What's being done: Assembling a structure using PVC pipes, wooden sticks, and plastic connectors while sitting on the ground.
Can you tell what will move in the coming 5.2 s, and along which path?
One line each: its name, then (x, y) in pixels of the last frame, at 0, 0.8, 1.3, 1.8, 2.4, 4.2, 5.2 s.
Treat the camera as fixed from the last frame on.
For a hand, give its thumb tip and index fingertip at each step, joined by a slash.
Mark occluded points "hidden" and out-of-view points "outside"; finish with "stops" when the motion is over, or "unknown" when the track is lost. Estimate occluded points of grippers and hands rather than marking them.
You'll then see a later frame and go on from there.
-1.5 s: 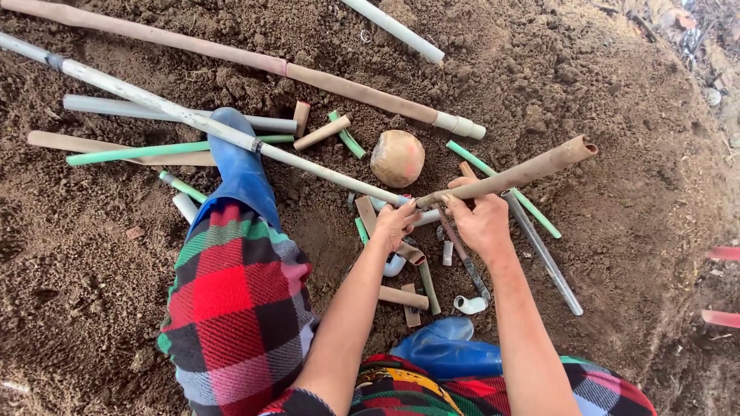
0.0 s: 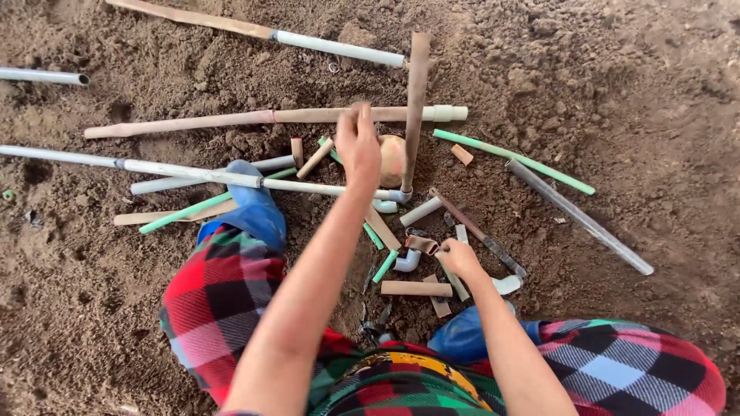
medium grey PVC pipe: (208, 177) (208, 177) (208, 177) (208, 177) (208, 177) (235, 65) (541, 193)
straight green pipe: (214, 201) (214, 201) (214, 201) (214, 201) (214, 201) (199, 24) (547, 170)
white elbow connector: (385, 207) (385, 207) (375, 205) (368, 204) (408, 211) hidden (421, 207)
short grey pipe offcut: (421, 211) (421, 211) (421, 211) (421, 211) (444, 206) hidden (442, 220)
left hand: (364, 113)/(369, 111) (346, 182)/(345, 143) (350, 181)/(350, 145) (353, 182)/(352, 146) (355, 177)/(349, 138) (392, 257)/(387, 260) (378, 151)/(379, 114)
right hand: (437, 254)/(443, 247) (414, 230)/(416, 228) (383, 217)/(383, 207) (385, 219)/(384, 200) (434, 228)/(431, 216) (309, 135)/(318, 126) (623, 253)/(627, 241)

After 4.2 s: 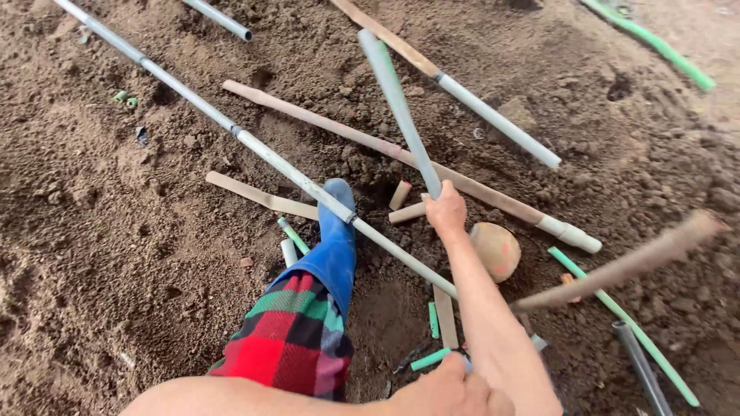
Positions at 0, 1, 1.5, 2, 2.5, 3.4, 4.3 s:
brown hose section: (619, 268) (619, 268) (619, 268) (606, 200) (628, 230) (533, 232) (672, 237)
long jointed white-grey pipe: (272, 158) (272, 158) (272, 158) (272, 158) (272, 158) (305, 142) (311, 153)
medium grey PVC pipe: (400, 113) (648, 391) (563, 392) outside stops
straight green pipe: (391, 67) (670, 374) (621, 365) (620, 350) stops
left hand: outside/(485, 413) (516, 279)/(530, 238) (536, 295)/(540, 247) (539, 301)/(552, 252) (525, 289)/(530, 242) (486, 248)/(478, 227) (491, 260)/(484, 255)
right hand: (424, 199)/(435, 194) outside (566, 315)/(577, 305) (514, 228)/(520, 224) (525, 244)/(533, 246) (500, 268)/(511, 266) (538, 273)/(536, 278)

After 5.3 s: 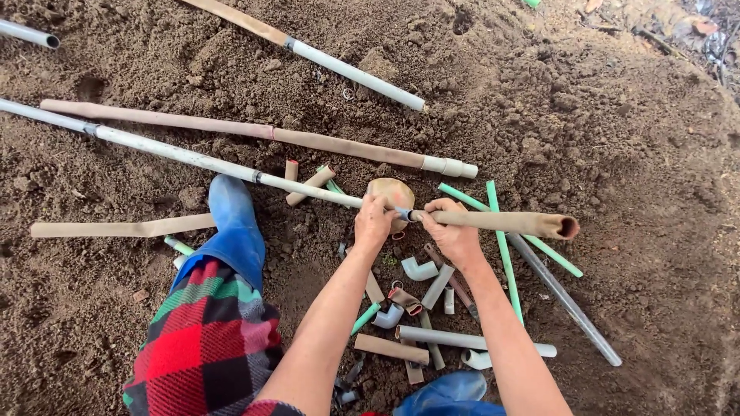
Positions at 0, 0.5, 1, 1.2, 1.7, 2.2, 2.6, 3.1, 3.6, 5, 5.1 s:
brown hose section: (497, 221) (472, 219) (462, 220) (467, 215) (483, 210) (585, 291) (550, 287) (528, 250) (544, 255) (523, 250) (519, 251)
grey elbow connector: (388, 318) (388, 318) (388, 318) (388, 318) (388, 318) (388, 318) (388, 318) (388, 318) (392, 314) (614, 269) (595, 270)
left hand: (398, 216)/(390, 213) (396, 217)/(388, 213) (398, 216)/(390, 210) (404, 213)/(397, 206) (413, 205)/(411, 183) (510, 207)/(506, 193) (501, 208)/(498, 192) (497, 200)/(501, 170) (497, 195)/(496, 178) (497, 203)/(495, 181) (495, 203)/(494, 183)
right hand: (421, 218)/(426, 214) (416, 212)/(416, 212) (416, 207)/(419, 209) (417, 203)/(425, 209) (420, 200)/(422, 205) (425, 224)/(435, 201) (439, 307)/(447, 306) (421, 273)/(415, 251) (387, 312)/(389, 306) (592, 165)/(543, 174) (579, 169)/(532, 176)

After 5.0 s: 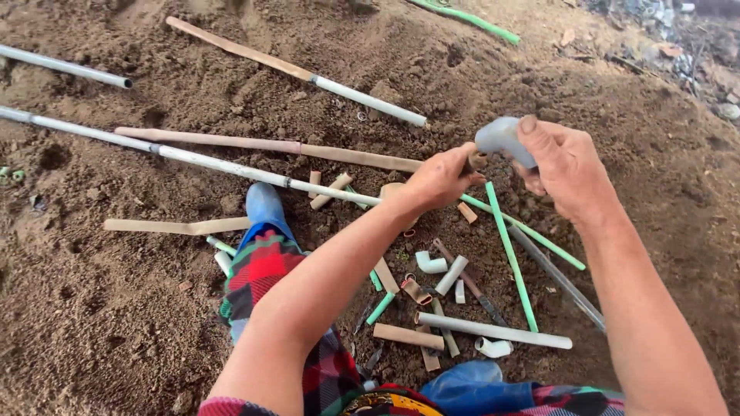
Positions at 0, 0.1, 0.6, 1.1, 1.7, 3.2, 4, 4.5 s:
brown hose section: (473, 164) (473, 166) (460, 172) (457, 169) (468, 162) (470, 151) (455, 160) (451, 163)
grey elbow connector: (504, 136) (497, 141) (478, 157) (479, 151) (534, 106) (520, 124) (505, 132) (504, 136)
left hand: (480, 182)/(477, 165) (478, 183)/(476, 167) (471, 187)/(471, 165) (463, 183)/(466, 166) (478, 179)/(475, 161) (483, 165)/(482, 155) (470, 171)/(471, 153) (466, 172)/(474, 150)
right hand: (529, 123)/(504, 143) (521, 127)/(497, 146) (494, 144)/(482, 158) (485, 153)/(491, 144) (570, 113)/(571, 123) (514, 143)/(517, 109) (485, 148)/(482, 121) (485, 153)/(479, 125)

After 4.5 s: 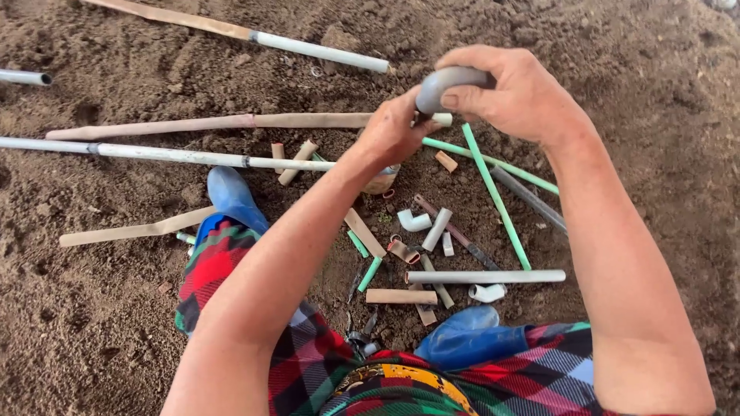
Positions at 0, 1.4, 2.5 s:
brown hose section: (416, 118) (428, 101) (427, 100)
grey elbow connector: (449, 84) (424, 270) (424, 270)
knife with rusty handle: (458, 235) (455, 237) (451, 210)
right hand: (442, 104)/(432, 70) (467, 258)/(474, 249) (506, 223)/(525, 216)

